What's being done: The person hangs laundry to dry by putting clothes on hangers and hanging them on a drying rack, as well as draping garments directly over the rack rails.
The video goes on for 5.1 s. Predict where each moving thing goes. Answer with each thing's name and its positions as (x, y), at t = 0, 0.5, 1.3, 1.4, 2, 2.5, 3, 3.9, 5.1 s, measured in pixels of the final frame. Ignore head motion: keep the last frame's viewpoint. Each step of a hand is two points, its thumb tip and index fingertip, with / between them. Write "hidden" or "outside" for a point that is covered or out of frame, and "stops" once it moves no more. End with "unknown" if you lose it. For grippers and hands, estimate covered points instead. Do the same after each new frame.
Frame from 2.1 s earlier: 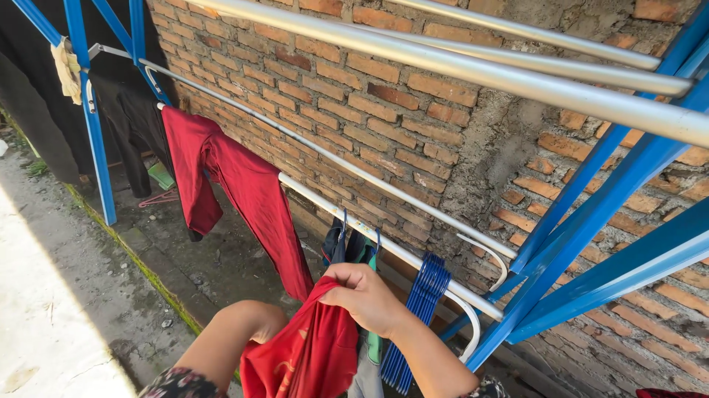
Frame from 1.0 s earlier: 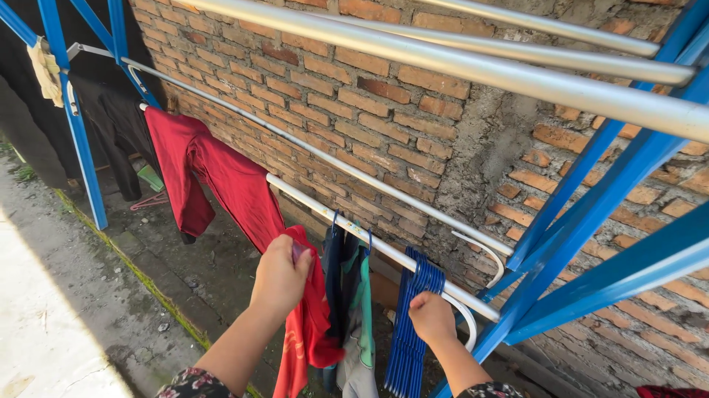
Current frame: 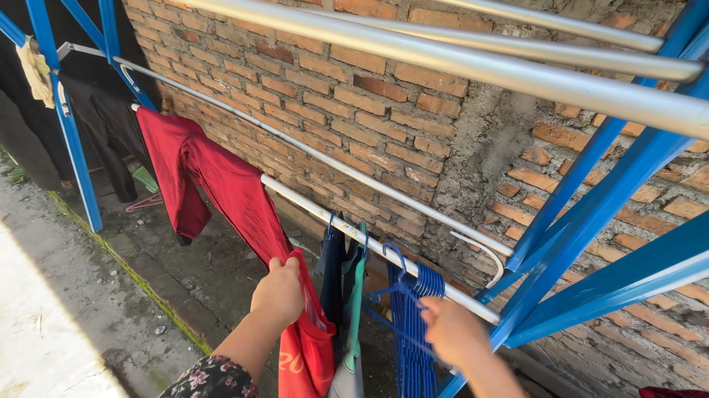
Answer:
red T-shirt with number 20: (307, 343) (293, 351) (292, 328) (298, 326) (290, 321) (264, 337) (260, 334) (256, 351) (310, 305)
blue plastic hanger: (399, 296) (342, 266) (325, 260) (329, 259) (333, 230) (268, 239) (280, 250) (288, 270) (315, 241)
left hand: (298, 292)/(291, 268) (278, 306)/(279, 279) (296, 251)/(283, 238) (291, 257)/(281, 251) (285, 243)/(275, 248) (220, 261)/(212, 261) (214, 267)/(216, 262) (175, 276)/(180, 268) (255, 273)/(255, 261)
right hand: (430, 324)/(423, 304) (384, 281)/(377, 269) (353, 272)/(346, 273) (359, 270)/(352, 267) (328, 305)/(324, 302) (364, 293)/(353, 278) (359, 294)/(343, 274) (302, 283)/(294, 284) (312, 246)/(309, 244)

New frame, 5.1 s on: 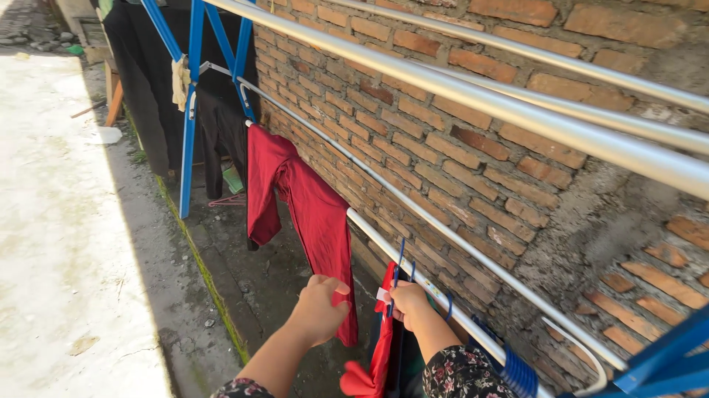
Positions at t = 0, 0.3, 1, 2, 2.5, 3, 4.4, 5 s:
left hand: (343, 308)/(344, 294) (343, 300)/(344, 287) (336, 295)/(339, 288) outside outside outside outside (377, 306)/(377, 312)
right hand: (391, 286)/(387, 284) (380, 277)/(385, 281) (378, 287)/(386, 280) outside outside outside outside/(514, 396) (453, 312)/(433, 300)

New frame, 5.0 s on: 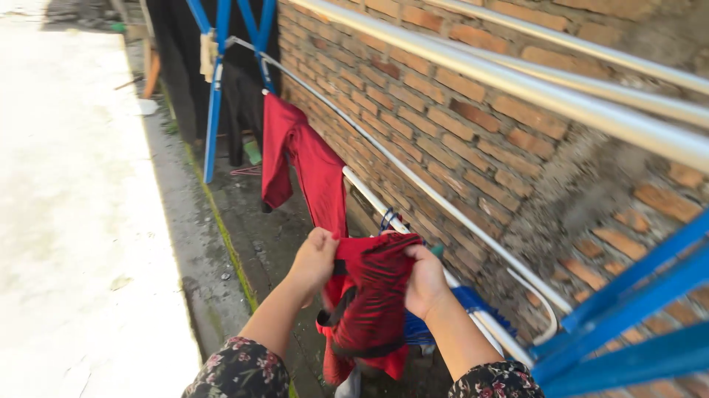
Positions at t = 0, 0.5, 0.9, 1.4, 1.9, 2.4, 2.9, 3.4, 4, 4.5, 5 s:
red shirt with black patterned sleeves: (368, 301) (370, 310) (316, 316) (309, 310) (328, 317) (314, 327) (312, 309) (324, 310) (329, 328) (360, 333) (329, 339)
blue plastic hanger: hidden hidden hidden hidden hidden hidden hidden hidden hidden (444, 324) (420, 326)
left hand: (338, 240)/(338, 245) (350, 237)/(352, 235) (293, 262)/(304, 238) (262, 255)/(261, 250) (258, 248)/(263, 249) (299, 247)/(307, 245) (279, 281)/(283, 253) (288, 257)/(296, 241) (339, 270)/(341, 240) (365, 274)/(364, 250) (320, 290)/(325, 273)
right hand: (400, 248)/(384, 238) (407, 228)/(392, 213) (377, 252)/(375, 239) (355, 240)/(344, 234) (379, 239)/(367, 228) (354, 276)/(347, 230) (353, 220)/(347, 215) (369, 243)/(384, 245) (421, 297)/(426, 294) (456, 302)/(468, 305) (439, 289)/(441, 292)

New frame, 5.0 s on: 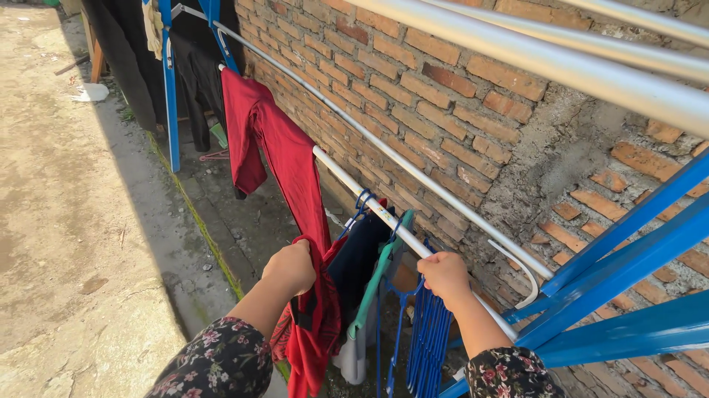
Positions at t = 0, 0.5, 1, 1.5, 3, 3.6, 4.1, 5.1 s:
red shirt with black patterned sleeves: (310, 326) (274, 325) (295, 333) (294, 329) (257, 317) (280, 309) (298, 299) (286, 299)
blue plastic hanger: (404, 301) (356, 263) (355, 262) (311, 234) (239, 220) (275, 213) (305, 219) (295, 212)
left hand: (299, 276)/(303, 258) (271, 279)/(283, 258) (308, 267)/(316, 258) (305, 243)/(301, 241) (215, 227)/(221, 221) (244, 232)/(238, 192) (184, 248)/(190, 239) (256, 236)/(256, 221)
right hand: (421, 263)/(423, 266) (350, 206)/(346, 204) (302, 232)/(298, 224) (320, 255)/(326, 249) (328, 231)/(316, 226) (271, 208)/(264, 204) (307, 213)/(303, 213) (299, 203)/(295, 200)

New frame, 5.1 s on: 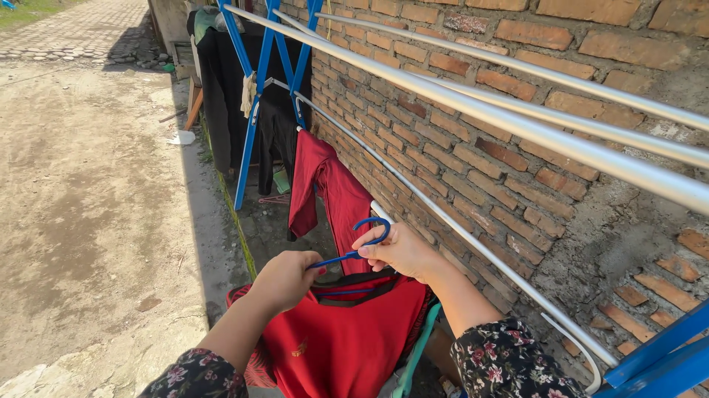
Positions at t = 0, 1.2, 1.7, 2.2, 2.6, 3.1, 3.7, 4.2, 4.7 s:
red shirt with black patterned sleeves: (338, 337) (296, 318) (302, 326) (324, 328) (326, 327) (323, 317) (351, 314) (356, 308) (368, 304)
blue plastic hanger: (357, 256) (305, 226) (309, 234) (338, 239) (358, 238) (357, 244) (385, 247) (387, 245) (386, 237)
left hand: (320, 273)/(321, 260) (260, 242)/(268, 229) (266, 247)/(279, 236) (235, 276)/(241, 251) (237, 251)/(245, 240) (309, 264)/(309, 258) (334, 248)/(331, 244) (331, 249)/(331, 247) (352, 250)/(355, 245)
right hand: (362, 249)/(358, 246) (385, 265)/(389, 242) (400, 257)/(383, 248) (346, 245)/(344, 253) (363, 251)/(361, 260) (350, 266)/(346, 253) (371, 256)/(375, 251) (370, 252)/(374, 252) (391, 250)/(385, 244)

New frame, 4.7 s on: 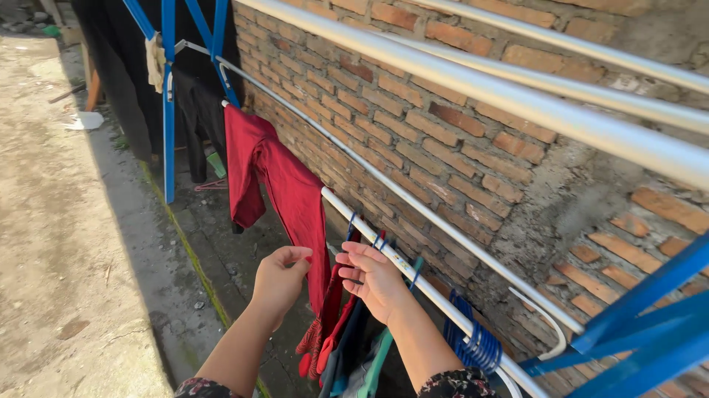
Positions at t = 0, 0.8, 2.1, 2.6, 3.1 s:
left hand: (306, 265)/(310, 256) outside/(489, 386) outside outside outside
right hand: (354, 257)/(346, 248) outside outside outside outside

